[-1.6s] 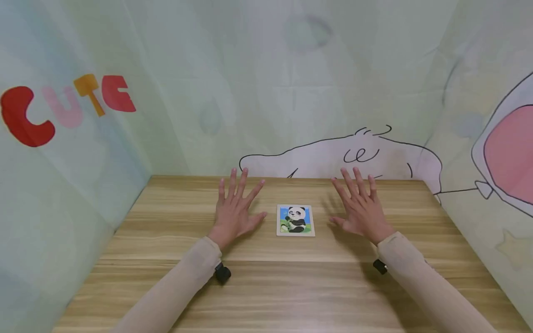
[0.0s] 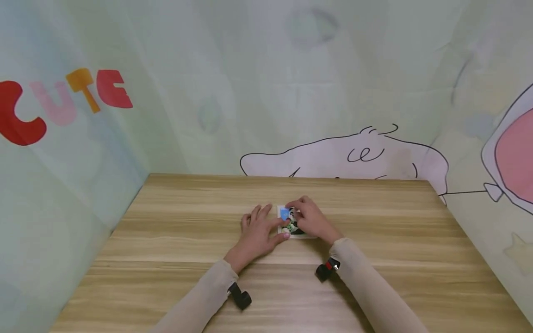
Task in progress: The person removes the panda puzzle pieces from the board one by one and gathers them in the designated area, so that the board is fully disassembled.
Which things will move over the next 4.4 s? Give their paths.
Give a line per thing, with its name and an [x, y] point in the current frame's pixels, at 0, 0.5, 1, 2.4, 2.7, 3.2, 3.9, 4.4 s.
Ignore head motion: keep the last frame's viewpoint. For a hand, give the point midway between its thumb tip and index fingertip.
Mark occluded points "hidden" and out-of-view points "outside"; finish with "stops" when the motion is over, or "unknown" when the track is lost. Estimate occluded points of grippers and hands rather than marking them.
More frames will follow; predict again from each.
blue sky corner puzzle piece: [285, 213] [285, 213] [285, 212] [330, 208] [330, 207] [331, 205] [331, 205] hidden
right hand: [281, 211] [281, 213] [277, 209] [319, 204] [308, 205] [286, 214] [287, 210] [290, 204]

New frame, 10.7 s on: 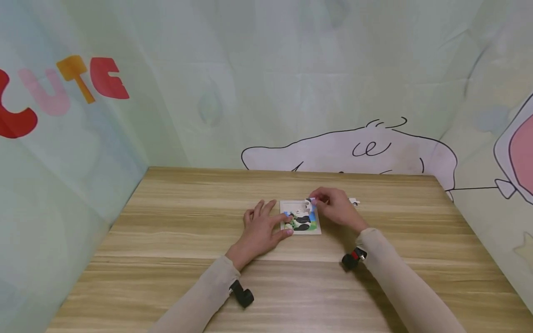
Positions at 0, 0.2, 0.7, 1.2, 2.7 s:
blue corner puzzle piece with panda ear: [311, 204] [315, 203] [335, 196] [356, 194] [369, 201]
right hand: [301, 200] [305, 199] [327, 191] [346, 189] [359, 196]

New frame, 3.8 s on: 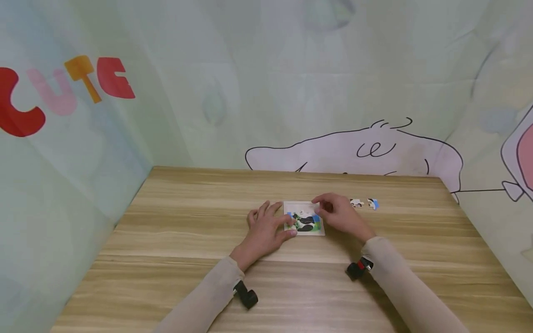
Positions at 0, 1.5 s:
right hand: [304, 206] [287, 212]

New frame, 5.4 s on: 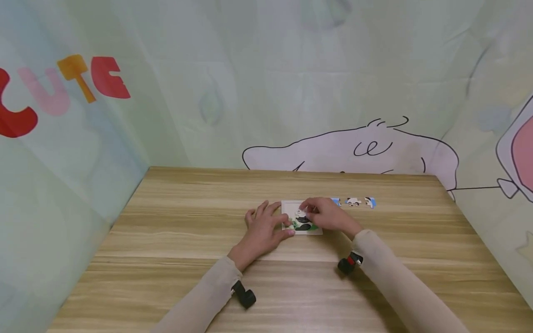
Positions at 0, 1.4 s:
black and white panda chest puzzle piece: [301, 216] [318, 209]
right hand: [293, 211] [307, 203]

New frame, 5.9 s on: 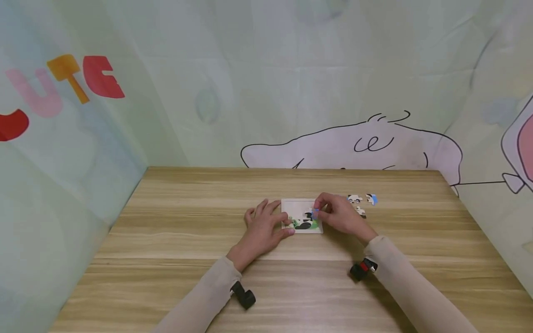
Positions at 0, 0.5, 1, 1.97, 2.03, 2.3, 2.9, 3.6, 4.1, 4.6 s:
blue edge puzzle piece with panda shoulder: [311, 214] [327, 208] [351, 206] [376, 214] stops
right hand: [304, 211] [319, 206] [343, 203] [365, 210] [365, 210] [367, 211] [363, 208] [316, 209] [294, 214] [286, 217]

